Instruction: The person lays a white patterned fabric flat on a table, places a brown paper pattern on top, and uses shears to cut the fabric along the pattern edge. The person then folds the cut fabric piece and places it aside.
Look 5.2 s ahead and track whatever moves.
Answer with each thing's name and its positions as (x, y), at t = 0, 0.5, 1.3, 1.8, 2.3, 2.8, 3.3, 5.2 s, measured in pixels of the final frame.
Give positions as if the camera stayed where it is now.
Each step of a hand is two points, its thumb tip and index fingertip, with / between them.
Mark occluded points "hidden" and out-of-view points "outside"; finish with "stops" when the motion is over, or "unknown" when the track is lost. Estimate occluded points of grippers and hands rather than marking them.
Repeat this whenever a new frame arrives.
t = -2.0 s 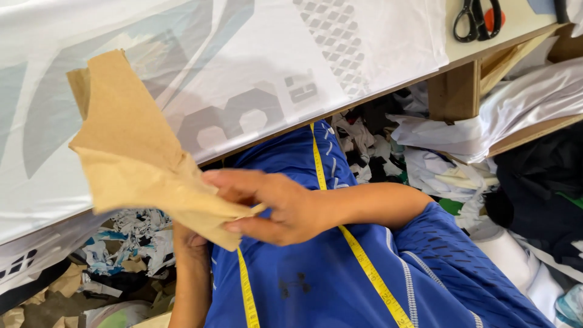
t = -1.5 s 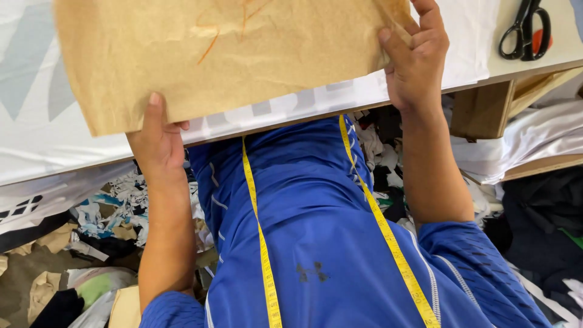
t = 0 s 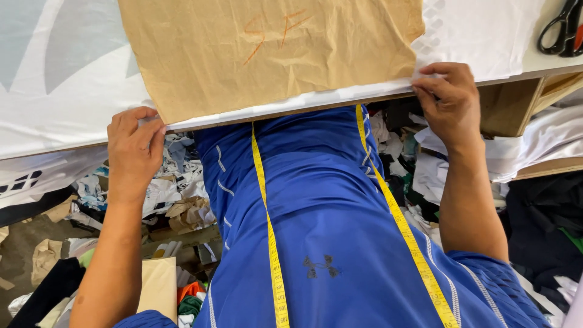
brown paper pattern marked SF: (271, 36) (271, 36) (271, 30) (271, 35) (288, 31) stops
left hand: (159, 126)/(162, 126) (163, 129)/(168, 127) (203, 100)/(196, 71) (260, 85)/(264, 53) (272, 85)/(274, 52) (274, 83)/(276, 49) (277, 83)/(278, 49) unknown
right hand: (416, 85)/(415, 84) (410, 90)/(414, 91) (415, 73)/(438, 44) (306, 98)/(317, 61) (381, 70)/(406, 28) (413, 58)/(419, 28) (374, 60)/(393, 25) (367, 57)/(403, 3)

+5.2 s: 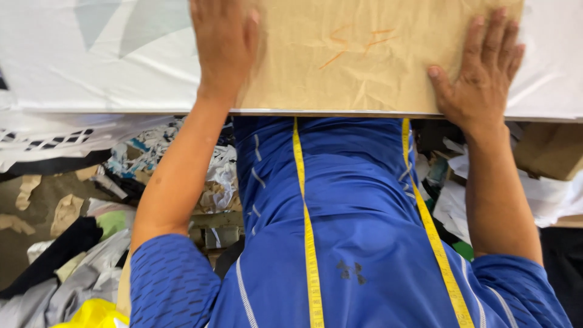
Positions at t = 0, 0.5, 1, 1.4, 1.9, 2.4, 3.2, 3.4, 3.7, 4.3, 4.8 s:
black tailor shears: outside outside outside outside outside outside (497, 195) (501, 195) (501, 188) (495, 183) (499, 179)
right hand: (429, 67)/(480, 17) (425, 66)/(472, 18) (423, 65)/(466, 18) outside unknown

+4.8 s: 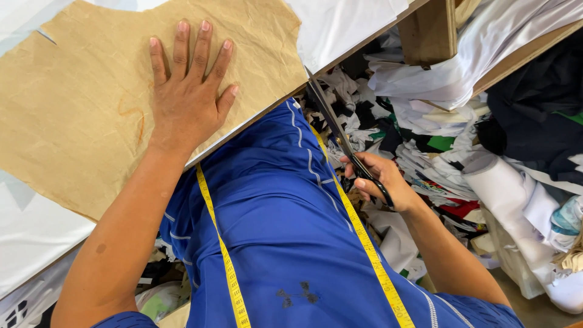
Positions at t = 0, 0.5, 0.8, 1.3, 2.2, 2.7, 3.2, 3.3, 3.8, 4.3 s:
black tailor shears: (344, 146) (337, 139) (338, 138) (321, 132) (299, 125) (302, 112) (302, 104) (303, 103) (339, 85) (337, 51)
left hand: (239, 82)/(231, 40) (240, 82)/(232, 40) (239, 82)/(231, 40) (236, 81)/(229, 38) (234, 84)/(228, 38) (235, 83)/(229, 38) (234, 81)/(228, 36) (234, 82)/(227, 36) (253, 34)/outside (259, 34)/outside
right hand: (356, 179)/(342, 161) (338, 172)/(336, 166) (338, 172)/(335, 170) (312, 165)/(313, 166) (287, 151)/(282, 160) (285, 147)/(284, 148) (282, 136)/(278, 142) (287, 135)/(281, 143) (350, 136)/(339, 136) (349, 106)/(347, 100)

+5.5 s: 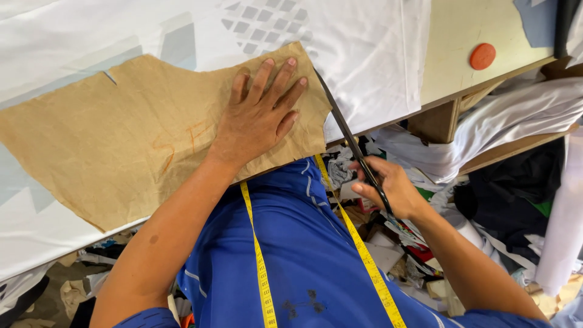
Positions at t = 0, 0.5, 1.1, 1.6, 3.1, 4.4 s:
black tailor shears: (352, 143) (347, 128) (354, 112) (393, 35) (335, 40) (305, 68)
left hand: (295, 111)/(303, 77) (293, 111)/(301, 77) (293, 111)/(298, 76) (284, 112)/(290, 76) (286, 114)/(280, 83) (142, 111)/(147, 112)
right hand: (352, 183)/(350, 171) (345, 168)/(346, 163) (365, 152)/(359, 141) (427, 67)/(413, 37) (371, 65)/(377, 41) (332, 103)/(347, 82)

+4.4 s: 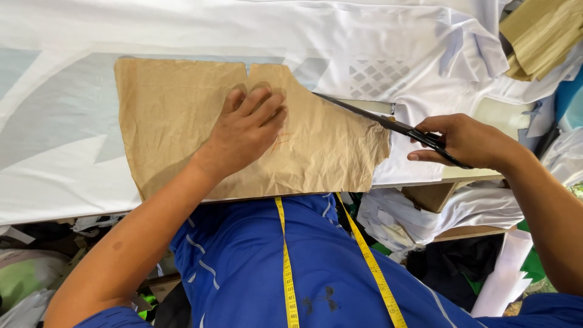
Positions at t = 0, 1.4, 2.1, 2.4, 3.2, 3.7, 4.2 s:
black tailor shears: (394, 126) (335, 140) (330, 132) (332, 128) (359, 83) (329, 81) (303, 76)
left hand: (271, 111)/(279, 114) (272, 117)/(280, 108) (270, 114)/(279, 108) (268, 116)/(278, 107) (257, 108)/(266, 107) (254, 109)/(264, 109) (256, 115)/(265, 113)
right hand: (411, 159)/(420, 147) (335, 180)/(339, 169) (329, 172)/(333, 165) (333, 166)/(336, 164) (383, 114)/(386, 101) (355, 113)/(362, 96) (330, 109)/(333, 92)

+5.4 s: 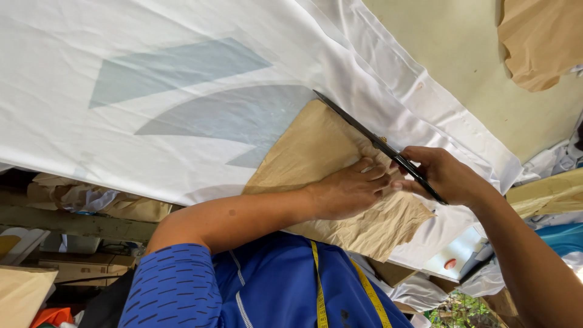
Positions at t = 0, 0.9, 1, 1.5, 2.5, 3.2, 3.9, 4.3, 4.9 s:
black tailor shears: (383, 147) (352, 117) (348, 116) (328, 100) (269, 58) (252, 53) (418, 284) (432, 280) (362, 179)
left hand: (374, 196)/(389, 187) (370, 204)/(376, 195) (369, 204)/(376, 195) (376, 199)/(372, 198) (377, 199)/(374, 197) (381, 197)/(373, 198) (369, 195)/(375, 187) (371, 206)/(375, 199) (13, 104)/(14, 85)
right hand: (394, 186)/(394, 172) (363, 156)/(366, 153) (361, 162)/(364, 150) (338, 147)/(342, 132) (283, 115)/(291, 97) (273, 114)/(281, 100) (397, 303)/(396, 287) (412, 304)/(406, 273) (339, 215)/(343, 195)

